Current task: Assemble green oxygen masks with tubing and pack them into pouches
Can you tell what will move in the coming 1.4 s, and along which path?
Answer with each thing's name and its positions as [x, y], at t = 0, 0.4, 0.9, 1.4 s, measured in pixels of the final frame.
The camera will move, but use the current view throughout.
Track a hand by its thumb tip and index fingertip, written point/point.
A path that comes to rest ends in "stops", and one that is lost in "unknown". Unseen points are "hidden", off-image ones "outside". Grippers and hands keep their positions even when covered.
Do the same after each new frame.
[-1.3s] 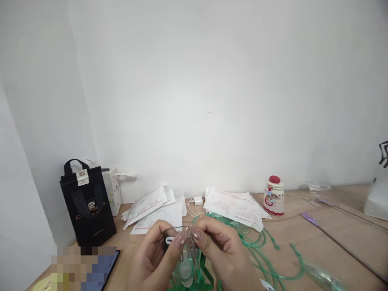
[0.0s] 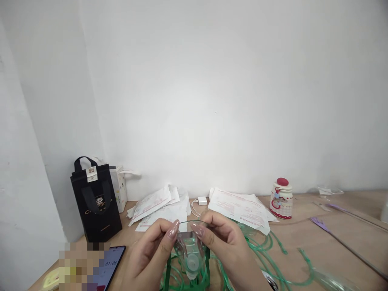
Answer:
clear oxygen mask with green strap: [190, 252] [195, 260] [193, 259] [195, 254]
left hand: [176, 227]/[178, 242] [182, 231]/[186, 248] [182, 232]/[186, 246] [176, 224]/[181, 226]
right hand: [195, 222]/[200, 237] [201, 230]/[205, 242] [197, 226]/[198, 239] [198, 215]/[195, 234]

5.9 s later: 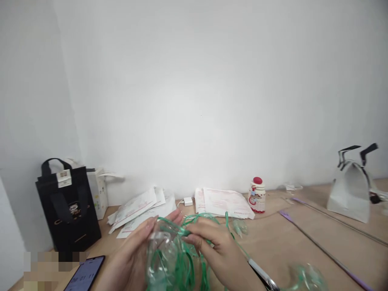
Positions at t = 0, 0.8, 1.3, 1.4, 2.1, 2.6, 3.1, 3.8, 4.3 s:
clear oxygen mask with green strap: [164, 257] [136, 272] [114, 284] [107, 287] [132, 273] [173, 274] [135, 253] hidden hidden
green oxygen tubing: [188, 247] [156, 248] [176, 266] [175, 261] [184, 244] [198, 251] [172, 238] [196, 249] [199, 247]
right hand: [188, 236]/[182, 247] [209, 203]/[209, 202] [220, 206]/[214, 211] [213, 205]/[210, 213] [197, 216]/[190, 232] [197, 229]/[188, 213] [195, 228]/[195, 230] [206, 208]/[210, 206] [203, 210]/[203, 217]

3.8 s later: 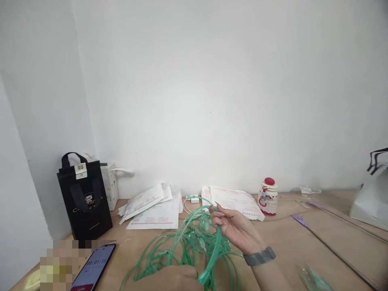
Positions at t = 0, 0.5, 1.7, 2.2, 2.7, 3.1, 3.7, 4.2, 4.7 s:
clear oxygen mask with green strap: hidden hidden [161, 216] [163, 213] [163, 216] [145, 209] [170, 216] stops
green oxygen tubing: [203, 247] [207, 245] [210, 247] [209, 247] [205, 248] [208, 248] [193, 250] [197, 252] [199, 253]
left hand: [198, 258]/[206, 271] [203, 276]/outside [152, 202]/[154, 201] [152, 201]/[154, 200] [152, 202]/[153, 202] [141, 204]/[145, 200] [156, 205]/[160, 199] [151, 208]/[155, 206] [150, 209]/[156, 206]
right hand: [214, 206]/[218, 204] [211, 209]/[211, 215] [208, 212]/[206, 214] [208, 212]/[210, 223] [212, 210]/[207, 227] [207, 213]/[209, 224] [199, 226]/[200, 239] [202, 229]/[202, 241] [205, 225]/[204, 238]

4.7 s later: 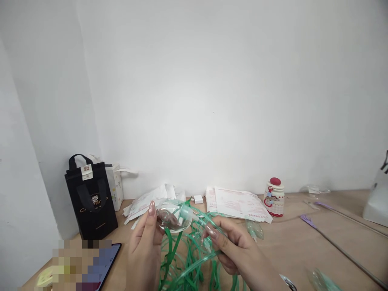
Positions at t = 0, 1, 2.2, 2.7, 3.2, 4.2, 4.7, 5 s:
clear oxygen mask with green strap: [172, 215] [159, 226] [166, 223] [221, 179] [257, 162] [203, 241] [203, 216] [203, 225]
green oxygen tubing: [203, 252] [200, 264] [205, 254] [240, 233] [241, 223] [220, 254] [229, 251] [223, 253]
left hand: [154, 209]/[160, 206] [184, 220]/[180, 231] [192, 217]/[188, 222] [199, 234]/[192, 252] [203, 220]/[206, 212] [200, 226]/[210, 228] [211, 242]/[213, 247] [215, 263]/[215, 269]
right hand: [209, 225]/[208, 238] [190, 249]/[189, 269] [192, 238]/[187, 255] [246, 202]/[247, 217] [283, 204]/[273, 203] [236, 224]/[237, 242] [232, 214]/[236, 228] [230, 214]/[222, 218]

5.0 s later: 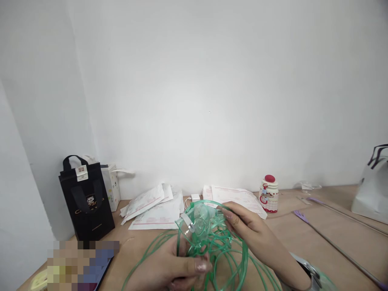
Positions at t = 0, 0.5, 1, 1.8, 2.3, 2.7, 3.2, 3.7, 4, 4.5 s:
clear oxygen mask with green strap: [197, 222] [204, 238] [226, 192] [228, 178] [228, 179] [246, 179] [222, 180] [199, 197] [179, 206] [224, 182]
green oxygen tubing: [215, 249] [214, 257] [204, 240] [204, 240] [198, 239] [187, 241] [189, 247] [190, 258] [183, 251] [202, 234]
left hand: [207, 258]/[208, 264] [207, 260]/[198, 288] [177, 213]/[186, 210] [183, 231]/[179, 212] [174, 233]/[173, 241] [150, 210]/[153, 239] [166, 218]/[164, 240] [182, 230]/[171, 256] [172, 212]/[167, 222] [192, 231]/[193, 219]
right hand: [223, 211]/[215, 215] [209, 252]/[206, 252] [217, 206]/[229, 226] [228, 196]/[226, 205] [231, 192]/[230, 203] [241, 189]/[235, 195] [226, 197]/[224, 212] [205, 213]/[202, 222] [194, 223]/[184, 218] [217, 202]/[220, 208]

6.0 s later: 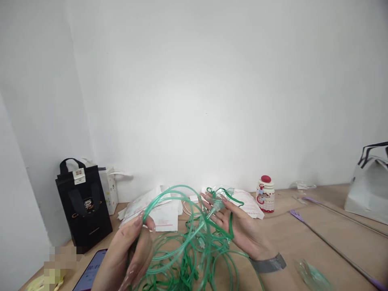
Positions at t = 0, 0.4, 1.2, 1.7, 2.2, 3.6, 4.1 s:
clear oxygen mask with green strap: [217, 201] [238, 193] [208, 198] [214, 197] [222, 206] hidden hidden
green oxygen tubing: [173, 228] [163, 233] [178, 242] [184, 239] [172, 226] [192, 242] [195, 238]
left hand: [143, 216]/[155, 229] [148, 222]/[155, 216] [146, 230]/[170, 223] [159, 216]/[163, 229] [116, 229]/[143, 190] [178, 229]/[181, 256] [171, 241]/[171, 262]
right hand: [221, 196]/[215, 193] [236, 189]/[233, 185] [220, 196]/[232, 229] [224, 196]/[227, 215] [210, 222]/[209, 229] [198, 251]/[187, 224] [231, 205]/[238, 227]

